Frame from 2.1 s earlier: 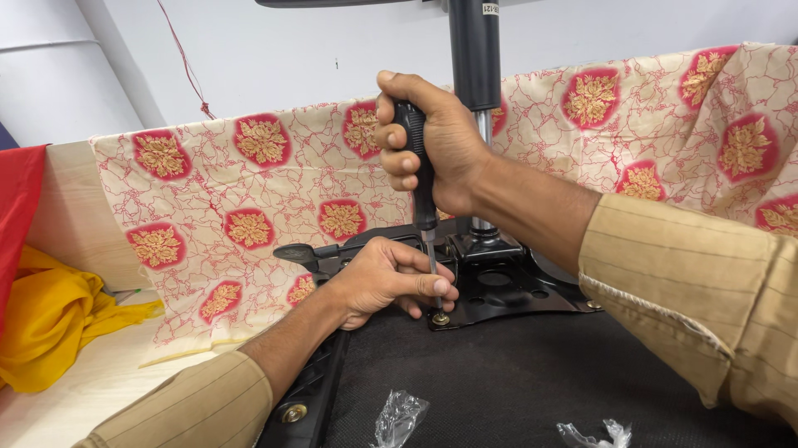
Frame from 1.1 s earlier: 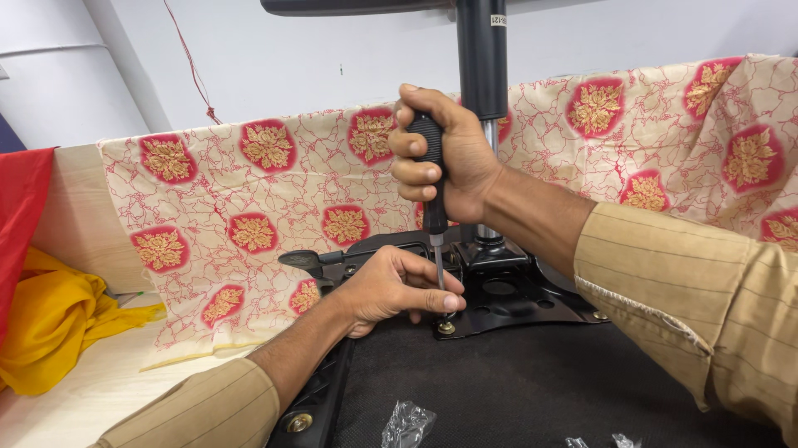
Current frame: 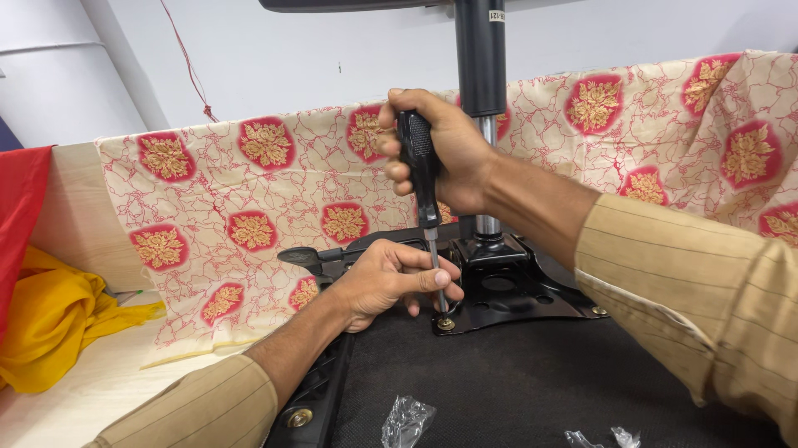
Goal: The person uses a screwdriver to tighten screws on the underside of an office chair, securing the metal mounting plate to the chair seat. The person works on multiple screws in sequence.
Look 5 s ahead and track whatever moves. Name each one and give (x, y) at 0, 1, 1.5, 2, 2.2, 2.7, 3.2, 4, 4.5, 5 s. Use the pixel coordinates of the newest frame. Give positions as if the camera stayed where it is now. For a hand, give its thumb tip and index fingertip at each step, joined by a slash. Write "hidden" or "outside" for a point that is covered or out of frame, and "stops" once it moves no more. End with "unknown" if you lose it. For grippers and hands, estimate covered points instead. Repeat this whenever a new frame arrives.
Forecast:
right hand: (395, 94)/(387, 126) (405, 89)/(393, 118) (388, 75)/(396, 121) (401, 75)/(388, 114) (372, 87)/(383, 122) (396, 91)/(386, 124) (400, 85)/(405, 118) (384, 92)/(390, 120) (399, 101)/(388, 127) (395, 78)/(392, 116)

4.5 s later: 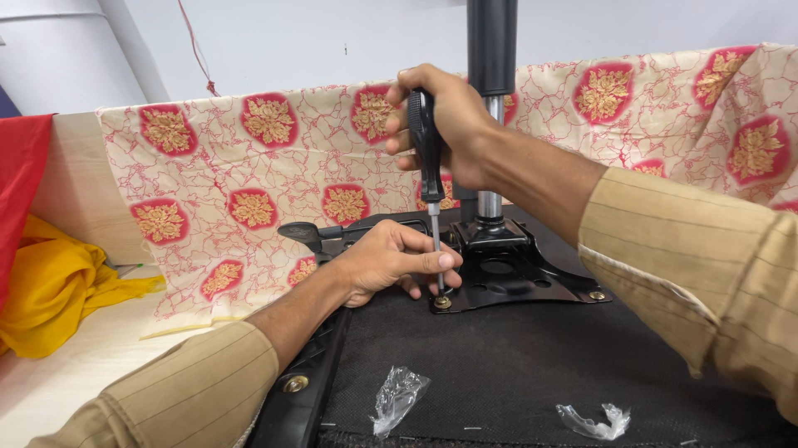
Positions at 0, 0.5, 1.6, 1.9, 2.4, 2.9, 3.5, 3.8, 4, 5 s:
left hand: (451, 259)/(457, 264) (452, 264)/(459, 263) (448, 250)/(459, 248) (449, 252)/(454, 252) (447, 250)/(455, 259) (455, 260)/(457, 264) (452, 257)/(460, 255) (450, 262)/(459, 261) stops
right hand: (410, 80)/(398, 106) (407, 55)/(403, 94) (410, 72)/(401, 99) (413, 62)/(404, 93) (394, 63)/(388, 101) (398, 67)/(404, 99) (425, 55)/(415, 88) (405, 43)/(406, 88) (401, 64)/(394, 98) (421, 56)/(412, 90)

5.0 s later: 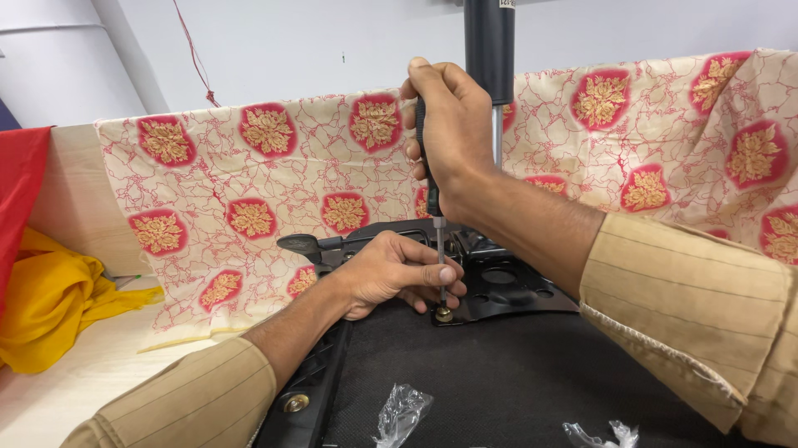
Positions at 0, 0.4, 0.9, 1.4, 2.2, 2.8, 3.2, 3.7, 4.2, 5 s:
left hand: (451, 272)/(456, 273) (448, 271)/(460, 272) (451, 274)/(455, 277) (449, 269)/(457, 271) (447, 268)/(455, 270) (448, 279)/(456, 276) (448, 276)/(456, 275) (449, 282)/(455, 275) (452, 281)/(449, 282) (434, 317)/(433, 311)
right hand: (417, 67)/(408, 101) (408, 64)/(404, 100) (416, 72)/(400, 104) (409, 81)/(395, 117) (398, 86)/(385, 109) (396, 67)/(395, 103) (419, 79)/(404, 104) (413, 72)/(408, 99) (418, 73)/(396, 101) (407, 82)/(390, 107)

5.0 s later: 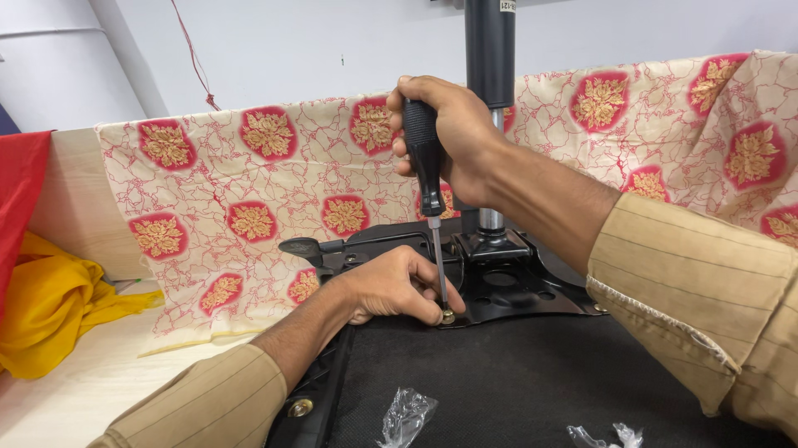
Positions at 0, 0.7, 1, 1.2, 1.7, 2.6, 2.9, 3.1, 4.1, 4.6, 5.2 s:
left hand: (438, 319)/(436, 312) (440, 321)/(457, 308) (442, 319)/(457, 307) (443, 321)/(458, 307) (461, 301)/(453, 308) (450, 278)/(457, 276) (450, 280)/(456, 276) (449, 272)/(458, 272) (451, 274)/(458, 280) stops
right hand: (408, 84)/(392, 109) (400, 68)/(392, 108) (407, 70)/(389, 105) (385, 81)/(389, 116) (395, 82)/(386, 110) (400, 70)/(390, 102) (417, 69)/(404, 105) (394, 70)/(397, 111) (416, 56)/(413, 97) (436, 74)/(415, 103) (409, 68)/(403, 98)

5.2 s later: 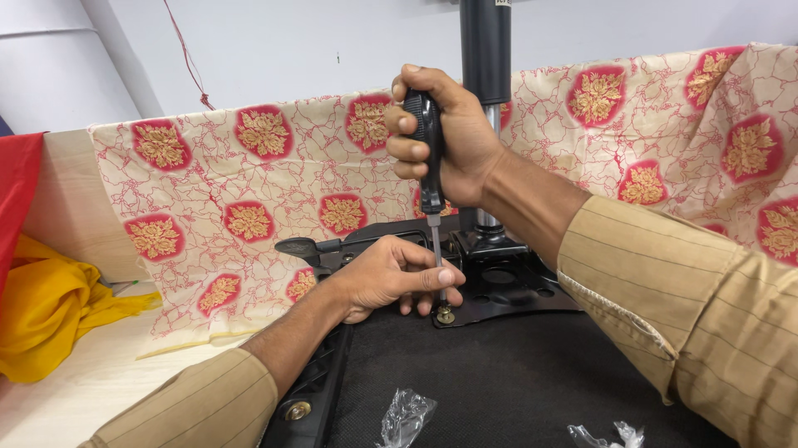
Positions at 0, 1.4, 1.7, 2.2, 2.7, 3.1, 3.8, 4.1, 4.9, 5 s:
black-handled screwdriver: (431, 200) (424, 202) (429, 206) (425, 201) (436, 202) (411, 209) (422, 204) (433, 199) (460, 174) (468, 165)
brass screw: (445, 315) (447, 312) (450, 312) (447, 312) hidden hidden hidden hidden hidden (446, 286)
left hand: (450, 273)/(456, 282) (443, 321)/(459, 295) (447, 319)/(453, 295) (439, 320)/(454, 293) (445, 321)/(449, 297) (448, 315)/(447, 294) (451, 310)/(443, 294) (451, 313)/(446, 296) (446, 314)/(452, 292) (445, 293)/(446, 276)
right hand: (404, 63)/(399, 94) (400, 83)/(389, 108) (395, 66)/(393, 111) (404, 78)/(382, 100) (415, 66)/(415, 100) (360, 87)/(352, 119) (395, 66)/(367, 101) (417, 72)/(391, 99) (482, 54)/(457, 72) (482, 38)/(458, 60)

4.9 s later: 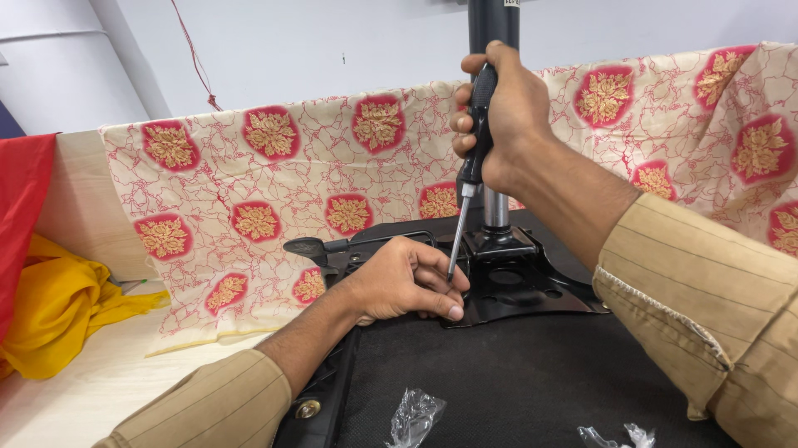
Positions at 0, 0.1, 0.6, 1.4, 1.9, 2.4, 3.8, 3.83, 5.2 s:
black-handled screwdriver: (470, 172) (478, 162) (516, 246) (689, 216) outside outside outside outside (627, 191)
brass screw: hidden (455, 284) (447, 256) (569, 152) hidden hidden (777, 327) (777, 327) hidden
left hand: (456, 312)/(461, 290) (455, 290)/(455, 274) (437, 260)/(438, 251) (556, 162)/(545, 157) (688, 138)/(674, 147) (734, 243)/(716, 230) (697, 239)/(696, 232) (696, 238)/(695, 231) (625, 287)/(620, 278)
right hand: (493, 51)/(467, 69) (494, 35)/(469, 57) (426, 189)/(430, 205) (565, 169)/(560, 160) (695, 153)/(682, 152) (757, 218)/(752, 212) (773, 306)/(797, 325) (775, 306)/(797, 325) (599, 61)/(599, 92)

